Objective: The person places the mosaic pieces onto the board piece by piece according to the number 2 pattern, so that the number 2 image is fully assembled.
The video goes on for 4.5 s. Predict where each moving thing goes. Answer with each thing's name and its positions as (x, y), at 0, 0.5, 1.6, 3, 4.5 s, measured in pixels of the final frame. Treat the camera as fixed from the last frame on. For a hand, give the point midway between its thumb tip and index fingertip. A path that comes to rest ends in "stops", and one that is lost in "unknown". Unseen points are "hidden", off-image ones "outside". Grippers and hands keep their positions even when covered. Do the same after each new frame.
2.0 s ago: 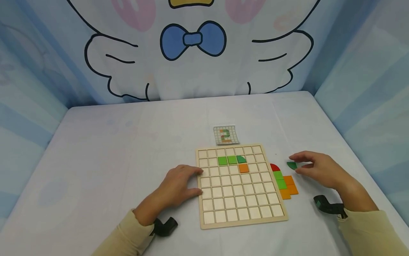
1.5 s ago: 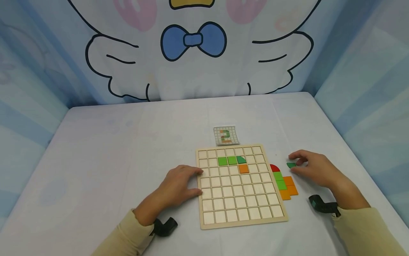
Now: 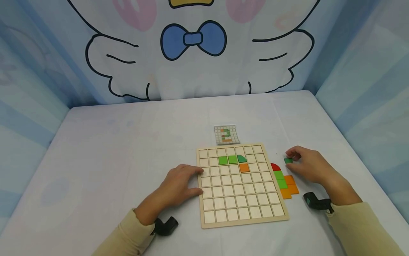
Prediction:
dark green quarter-circle tile: (288, 161) (283, 157) (264, 165) (250, 173) (246, 177)
right hand: (286, 160) (281, 157) (262, 164) (248, 170) (244, 175)

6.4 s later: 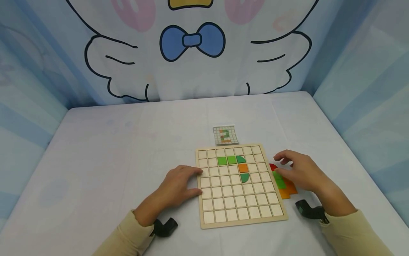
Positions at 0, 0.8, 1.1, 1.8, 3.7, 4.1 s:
orange square tile: (287, 182) (287, 182) (287, 179) (287, 174) (263, 168) (253, 171)
right hand: (275, 164) (286, 174) (286, 174) (285, 171) (261, 168) (252, 170)

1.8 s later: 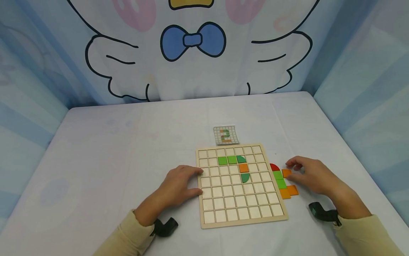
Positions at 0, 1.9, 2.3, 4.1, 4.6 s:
orange square tile: (287, 174) (263, 168) (254, 171) (237, 176) (235, 178)
right hand: (285, 171) (262, 167) (252, 170) (236, 175) (235, 177)

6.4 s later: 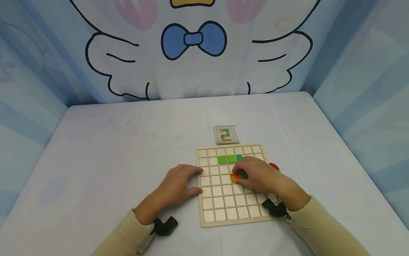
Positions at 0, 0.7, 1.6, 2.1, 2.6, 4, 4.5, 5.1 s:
right hand: (236, 178) (239, 175) (264, 166) (273, 163) (274, 161) (274, 161) (274, 160) (272, 158)

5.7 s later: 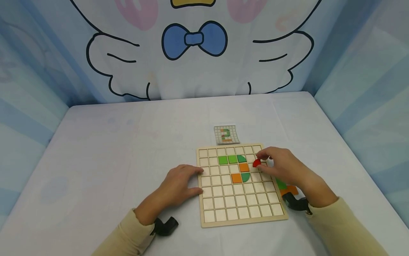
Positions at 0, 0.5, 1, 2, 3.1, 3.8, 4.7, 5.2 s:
red quarter-circle tile: (257, 163) (245, 168) (236, 173) (228, 178) stops
right hand: (258, 162) (246, 167) (238, 170) (227, 177) (227, 177) (227, 179) (234, 173) (253, 166)

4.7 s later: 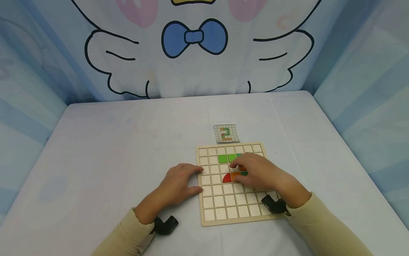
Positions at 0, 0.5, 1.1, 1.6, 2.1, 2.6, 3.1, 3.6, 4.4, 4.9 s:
light green square tile: (278, 173) (278, 173) (278, 173) (277, 171) (276, 170) (277, 170) (279, 168) (273, 168) (250, 175) (240, 180)
right hand: (234, 172) (253, 165) (276, 168) (277, 168) (276, 169) (276, 170) (278, 168) (273, 168) (250, 175) (240, 179)

